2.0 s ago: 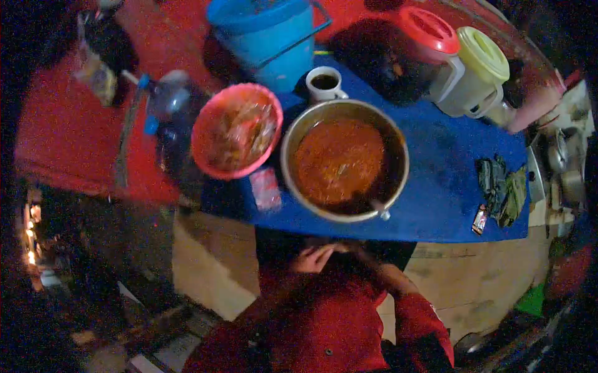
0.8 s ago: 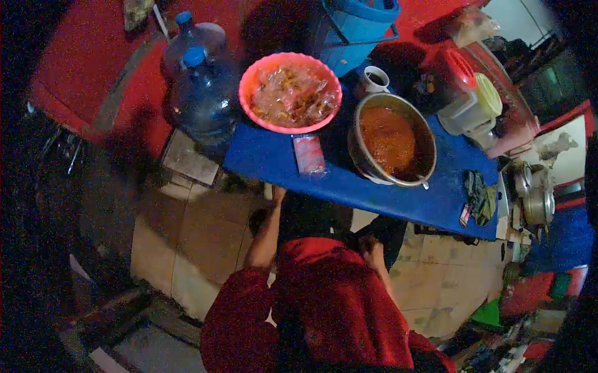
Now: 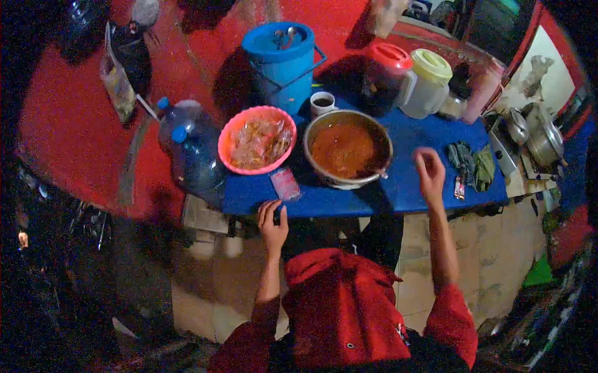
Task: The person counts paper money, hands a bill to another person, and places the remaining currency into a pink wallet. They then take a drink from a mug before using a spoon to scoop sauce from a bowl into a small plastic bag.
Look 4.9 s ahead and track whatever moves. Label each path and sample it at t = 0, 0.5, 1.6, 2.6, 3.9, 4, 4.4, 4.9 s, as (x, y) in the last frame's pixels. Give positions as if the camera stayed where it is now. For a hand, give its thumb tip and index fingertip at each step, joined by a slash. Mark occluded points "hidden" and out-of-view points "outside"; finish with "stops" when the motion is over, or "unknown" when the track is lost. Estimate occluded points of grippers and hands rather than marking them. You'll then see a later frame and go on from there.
white printed mug: (322, 104) (321, 107) (370, 121) (387, 201) (399, 181) (403, 185) (428, 230) (446, 176)
left hand: (283, 206)/(278, 200) (300, 191)/(293, 180) (301, 190)/(294, 179) (301, 187)/(292, 175) (300, 189)/(293, 178) (301, 189)/(294, 179) (303, 190)/(297, 179) (301, 195)/(292, 185)
right hand: (418, 156)/(417, 152) (336, 109)/(333, 115) (392, 129)/(393, 136) (436, 242)/(438, 216) (460, 241)/(468, 218) (458, 244)/(468, 222) (449, 270)/(460, 243) (449, 191)/(449, 198)

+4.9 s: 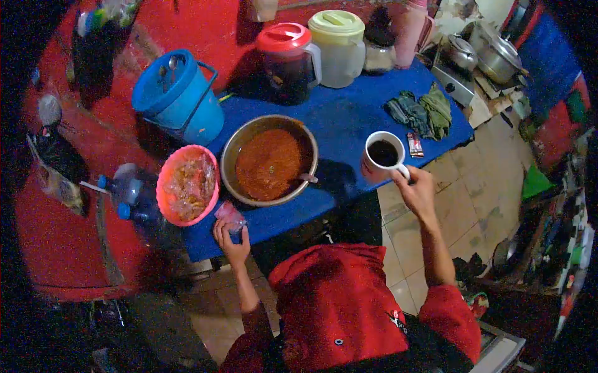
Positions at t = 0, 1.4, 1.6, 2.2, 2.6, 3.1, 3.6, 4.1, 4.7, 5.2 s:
white printed mug: (382, 157) (365, 143) stops
small clear plastic bag: hidden (248, 230) (263, 238) (276, 242) (273, 245) (280, 244) (285, 242) (284, 240) (284, 238) (287, 244)
left hand: (244, 225)/(231, 219) (245, 237)/(245, 231) (246, 235)/(246, 227) (271, 243)/(269, 243) (265, 243)/(268, 250) (259, 244)/(262, 253) (271, 245)/(269, 247) (271, 238)/(271, 244) (268, 239)/(268, 244) (273, 240)/(274, 244)
right hand: (393, 170)/(398, 174) (245, 229)/(248, 226) (264, 233)/(267, 232) (268, 237)/(271, 235) (267, 238)/(271, 238) (279, 233)/(285, 233) (285, 225)/(292, 225) (281, 225)/(286, 225) (285, 222)/(292, 223) (281, 235)/(286, 233)

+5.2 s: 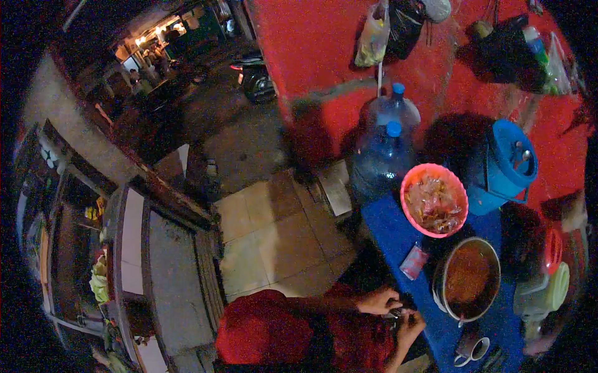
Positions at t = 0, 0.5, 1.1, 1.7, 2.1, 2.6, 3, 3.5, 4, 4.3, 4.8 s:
metal spoon: (462, 318) (462, 318) (462, 318) (462, 318) (462, 318) (462, 318) (462, 318) (462, 318) (462, 318) (468, 318) (486, 292)
small clear plastic bag: (396, 314) (397, 312) (398, 315) (399, 325) (396, 322) (390, 321) (407, 308) (413, 320) (408, 308) (420, 294) (445, 285)
left hand: (399, 302)/(395, 303) (399, 301)/(392, 301) (397, 306)/(389, 314) (398, 317)/(392, 321) (388, 323)/(389, 325) (388, 317)/(389, 319) (400, 304)/(413, 300) (409, 325)/(425, 316) (409, 311)/(415, 306) (420, 296)/(428, 289) (443, 279)/(452, 273)
right hand: (405, 309)/(406, 311) (407, 305)/(406, 307) (394, 313)/(401, 315) (399, 321)/(401, 327) (402, 316)/(405, 317) (397, 314)/(396, 314) (411, 321)/(417, 316) (403, 333)/(417, 321) (442, 331)/(450, 330) (478, 319)/(476, 325) (502, 287)/(496, 289)

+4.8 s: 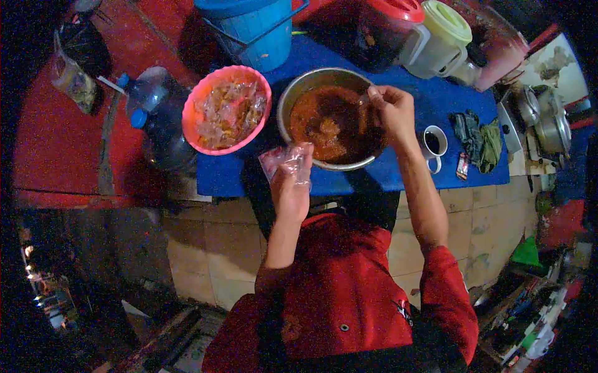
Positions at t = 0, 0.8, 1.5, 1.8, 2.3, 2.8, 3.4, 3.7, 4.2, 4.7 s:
white printed mug: (433, 143) (433, 143) (433, 143) (433, 143) (431, 140) (431, 101) stops
metal spoon: (363, 105) (365, 133) (385, 146) stops
small clear plastic bag: (298, 164) (304, 153) (333, 203) (341, 209) (332, 213) (337, 217) (352, 218) (343, 220) (373, 214) (348, 219)
left hand: (286, 164)/(291, 145) (299, 150)/(291, 136) (326, 205)/(322, 199) (332, 208)/(328, 207) (330, 206)/(330, 203) (334, 211)/(335, 208) (352, 216)/(350, 209) (353, 224)/(357, 218) (355, 224)/(359, 231) (350, 231)/(359, 213)
right hand: (368, 87)/(366, 95) (402, 129)/(397, 128) (338, 200)/(345, 191) (357, 199)/(359, 197) (421, 146)/(452, 139) (424, 107)/(447, 100) (358, 220)/(364, 202) (360, 216)/(362, 215) (405, 206)/(392, 205) (336, 237)/(341, 233)

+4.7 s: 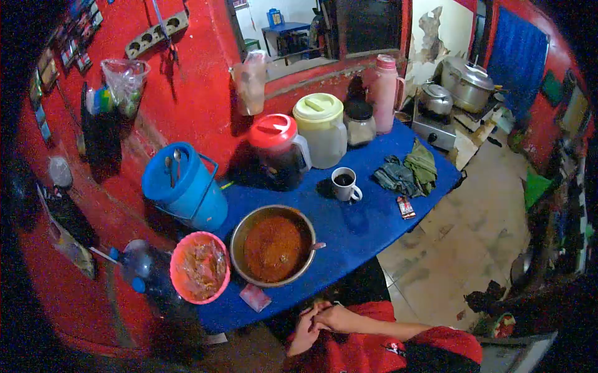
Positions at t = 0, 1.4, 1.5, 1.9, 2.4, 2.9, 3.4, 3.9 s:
small clear plastic bag: (318, 310) (336, 306) (335, 306) (328, 302) (331, 305) (336, 260) (339, 238) (339, 238)
left hand: (322, 318)/(322, 302) (334, 305)/(332, 302) (333, 305)/(332, 301) (327, 303)/(326, 299) (331, 305)/(328, 302) (279, 304)/(277, 302) (262, 307)/(259, 304) (277, 309)/(274, 302)
right hand: (315, 327)/(319, 322) (332, 296)/(335, 299) (331, 300)/(333, 304) (331, 299)/(329, 297) (330, 298)/(329, 299) (340, 259)/(341, 254) (282, 311)/(275, 307) (285, 305)/(280, 299)

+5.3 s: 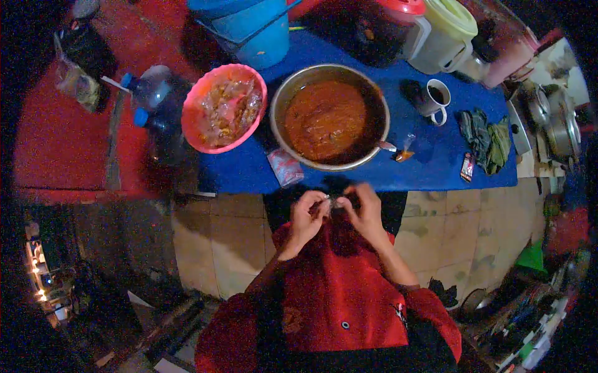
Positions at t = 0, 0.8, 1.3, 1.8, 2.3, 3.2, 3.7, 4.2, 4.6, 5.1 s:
metal spoon: (382, 145) (382, 145) (382, 145) (382, 145) (380, 144) (349, 126) (363, 142) (374, 154) stops
small clear plastic bag: (333, 202) (338, 226) (344, 211) (330, 208) (300, 195) (306, 153) (288, 152) (328, 200) (338, 212) (369, 212)
left hand: (326, 199)/(326, 201) (331, 201)/(335, 210) (322, 213)/(336, 197) (338, 216)/(339, 198) (308, 197)/(306, 179) (320, 150)/(308, 130) (285, 155)/(283, 136) (325, 197)/(321, 191) (338, 204)/(335, 202) (356, 220)/(360, 230)
right hand: (341, 196)/(350, 191) (351, 225)/(345, 226) (344, 205)/(346, 195) (329, 234)/(328, 212) (393, 139)/(403, 136) (357, 104)/(363, 114) (395, 141)/(394, 143) (347, 197)/(356, 183) (347, 218)/(349, 199) (389, 191)/(386, 185)

